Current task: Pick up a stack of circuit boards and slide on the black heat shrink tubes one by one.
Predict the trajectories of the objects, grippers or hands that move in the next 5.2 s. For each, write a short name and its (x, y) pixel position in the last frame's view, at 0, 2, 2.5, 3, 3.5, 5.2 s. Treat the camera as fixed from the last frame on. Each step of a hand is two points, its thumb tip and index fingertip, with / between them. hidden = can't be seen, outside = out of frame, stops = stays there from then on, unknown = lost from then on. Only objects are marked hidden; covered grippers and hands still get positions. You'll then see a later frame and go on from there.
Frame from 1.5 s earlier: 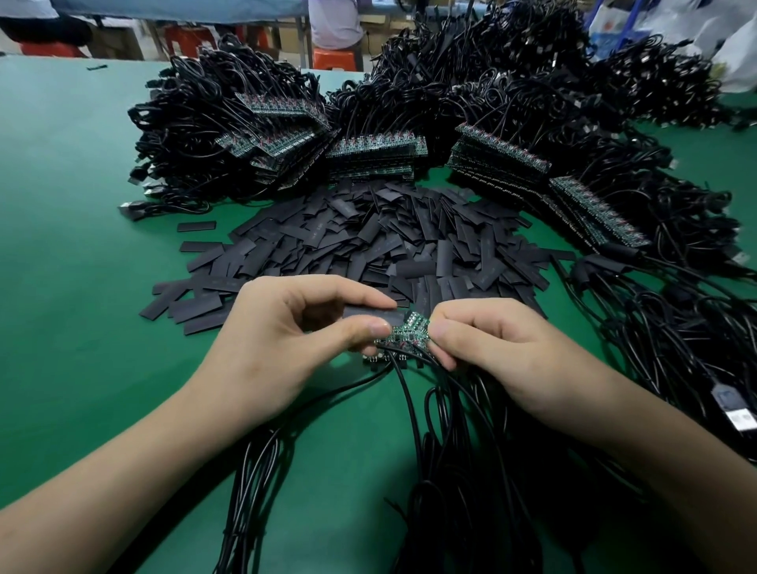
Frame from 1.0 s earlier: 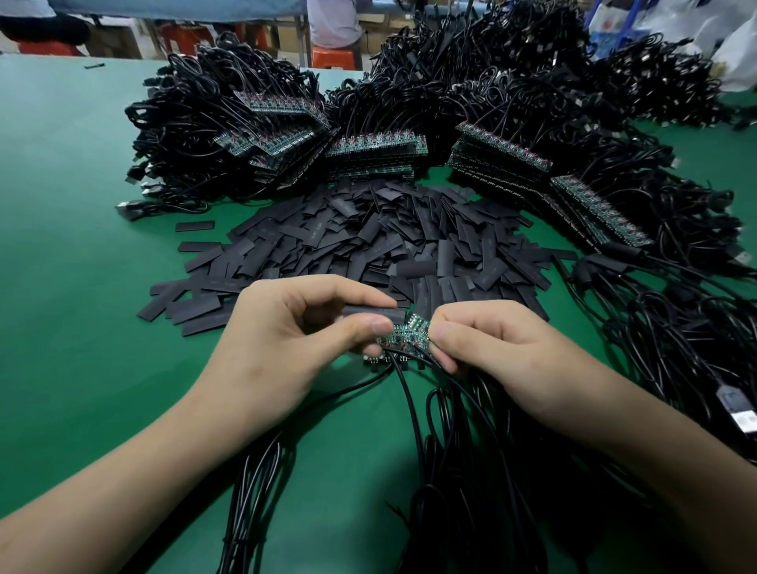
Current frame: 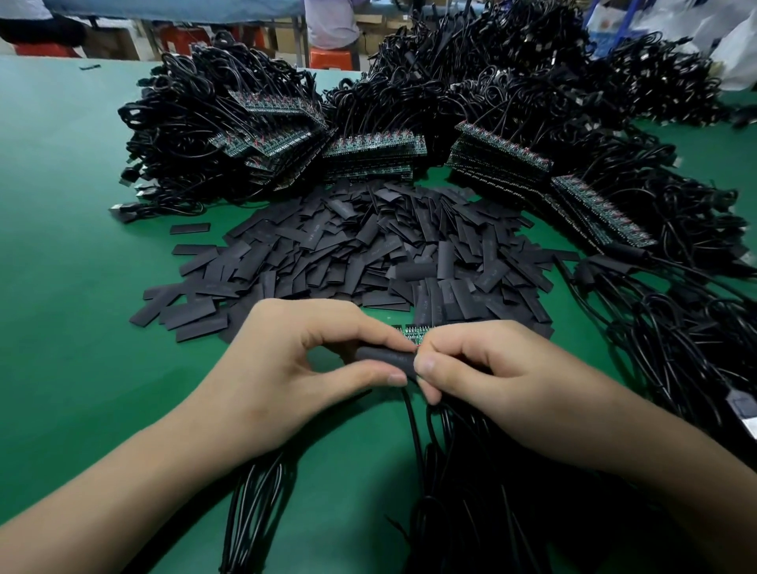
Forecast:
small circuit board with black cable: (402, 365) (391, 300) (389, 296) hidden hidden hidden
black heat shrink tube: (387, 360) (381, 282) (383, 287) hidden hidden hidden
small circuit board with black cable: hidden hidden hidden (367, 347) hidden (358, 277)
left hand: (406, 376)/(414, 345) (398, 317)/(376, 221) (393, 320)/(390, 238) (372, 320)/(378, 300) (407, 377)/(415, 376) (362, 285)/(350, 283)
right hand: (413, 364)/(420, 397) (412, 333)/(396, 338) (413, 332)/(388, 323) unknown

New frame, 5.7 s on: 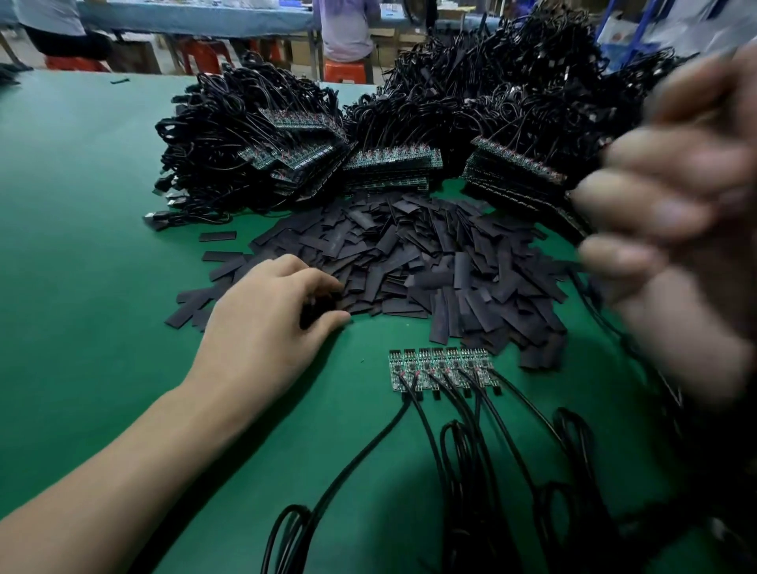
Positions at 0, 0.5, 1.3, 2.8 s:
small circuit board with black cable: (442, 259) (518, 225) (426, 288) (440, 304)
black heat shrink tube: hidden hidden (352, 304) (379, 302)
left hand: (353, 310)/(344, 281) (331, 293)/(313, 259) (364, 278)/(365, 277) (391, 317)/(388, 288)

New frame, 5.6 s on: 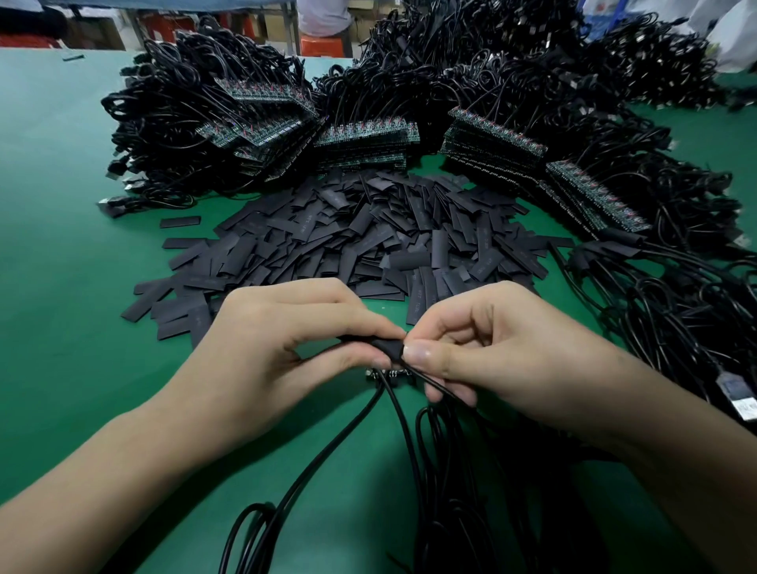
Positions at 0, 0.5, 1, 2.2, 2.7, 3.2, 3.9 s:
green circuit board strip with black cables: (395, 369) (395, 369) (395, 369) (395, 369) (395, 369) (416, 338) (430, 313)
small circuit board with black cable: (390, 349) (388, 332) (382, 316) (423, 227) hidden hidden hidden
black heat shrink tube: hidden hidden (365, 312) (414, 218) hidden hidden hidden
small circuit board with black cable: (366, 359) (366, 359) (366, 359) (366, 359) (366, 359) (378, 326) (391, 314)
right hand: (401, 356)/(409, 377) (403, 341)/(399, 359) (399, 326)/(400, 346) (442, 267)/(435, 269) unknown

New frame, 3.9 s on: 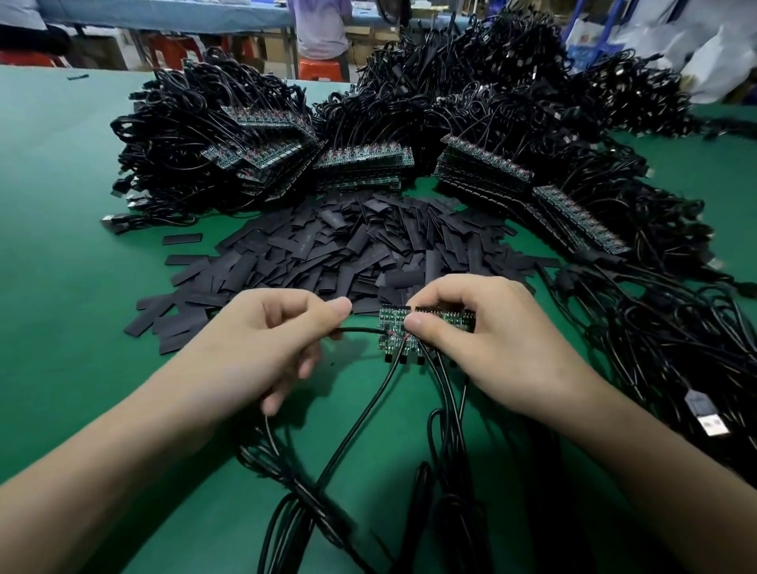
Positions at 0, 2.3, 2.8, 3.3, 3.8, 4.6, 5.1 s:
green circuit board strip with black cables: (423, 330) (411, 380) stops
small circuit board with black cable: (387, 330) (450, 225) (390, 304) (401, 283) (396, 325) (396, 354) (396, 338)
black heat shrink tube: hidden hidden (360, 328) (351, 316) (351, 320) (360, 349) (309, 293)
left hand: (354, 298)/(335, 350) (248, 275)/(261, 255) (354, 315)/(366, 302) (366, 326)/(362, 301) (364, 334)/(364, 307) (372, 365)/(377, 336) (331, 300)/(328, 277)
right hand: (403, 318)/(407, 326) (458, 242)/(431, 285) (376, 313)/(382, 348) (416, 280)/(401, 331) (404, 321)/(417, 377) (398, 350)/(408, 400) (408, 349)/(411, 386)

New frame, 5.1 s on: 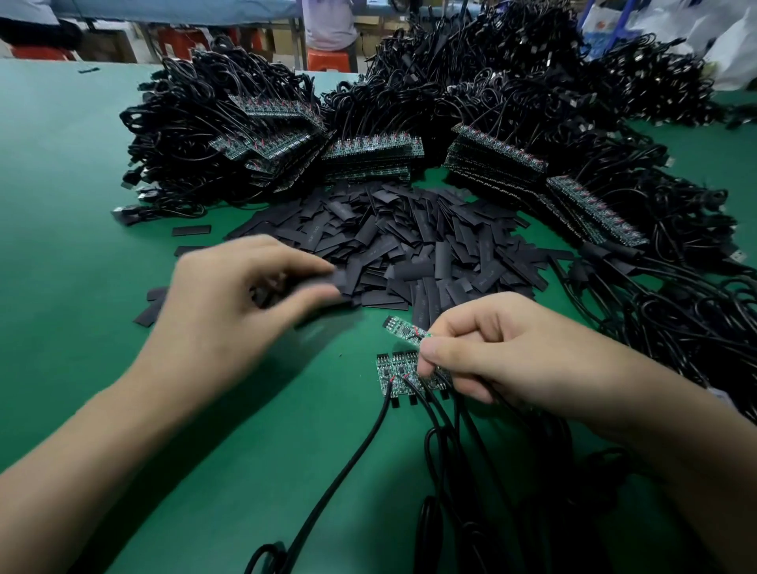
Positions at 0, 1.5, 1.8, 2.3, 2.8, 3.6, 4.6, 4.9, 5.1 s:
small circuit board with black cable: (405, 330) (441, 265) (437, 277) (425, 295) (417, 317) (409, 337) (404, 349) (406, 343) (403, 350)
black heat shrink tube: (317, 284) (141, 264) stops
black heat shrink tube: hidden hidden hidden (359, 284) (375, 308) (390, 334) (387, 344) (392, 338) (388, 344)
left hand: (339, 292)/(336, 268) (354, 257)/(362, 247) (429, 315)/(427, 300) (371, 295)/(372, 276) (384, 321)/(390, 302) (402, 340)/(407, 317) (405, 351)/(410, 333) (398, 344)/(407, 326) (400, 352)/(411, 335)
right hand: (417, 342)/(420, 380) (440, 289)/(448, 318) (437, 301)/(439, 332) (440, 296)/(447, 347) (431, 317)/(450, 365) (420, 329)/(414, 370) (420, 353)/(421, 377) (421, 356)/(420, 378) (417, 365)/(417, 386)

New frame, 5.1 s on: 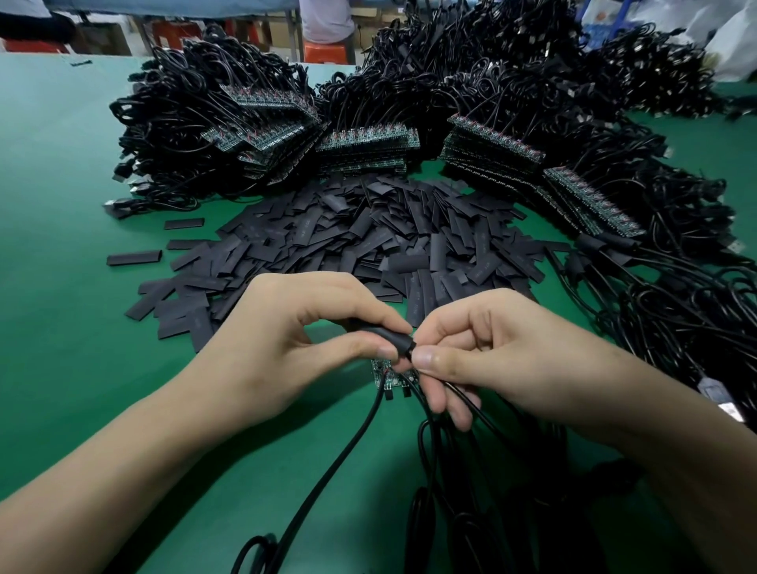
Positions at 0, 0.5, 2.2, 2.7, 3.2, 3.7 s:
green circuit board strip with black cables: (400, 374) (400, 374) (400, 374) (400, 374) (400, 374) (409, 350)
small circuit board with black cable: (397, 341) (400, 303) (639, 207) hidden hidden hidden
black heat shrink tube: (382, 335) (391, 296) (632, 201) hidden hidden hidden
small circuit board with black cable: (378, 374) (378, 374) (378, 374) (378, 374) (378, 374) (380, 348)
bundle of black cables with sleeved boards: (672, 324) (672, 324) (672, 324) (740, 387) outside outside
left hand: (394, 343)/(405, 326) (402, 320)/(377, 262) (401, 331)/(388, 336) (405, 344)/(389, 345) (417, 359)/(406, 332) (417, 388)/(403, 332)
right hand: (411, 356)/(411, 377) (419, 327)/(408, 348) (648, 213)/(667, 242) (613, 301)/(608, 276) (655, 313)/(644, 277) (424, 328)/(420, 319)

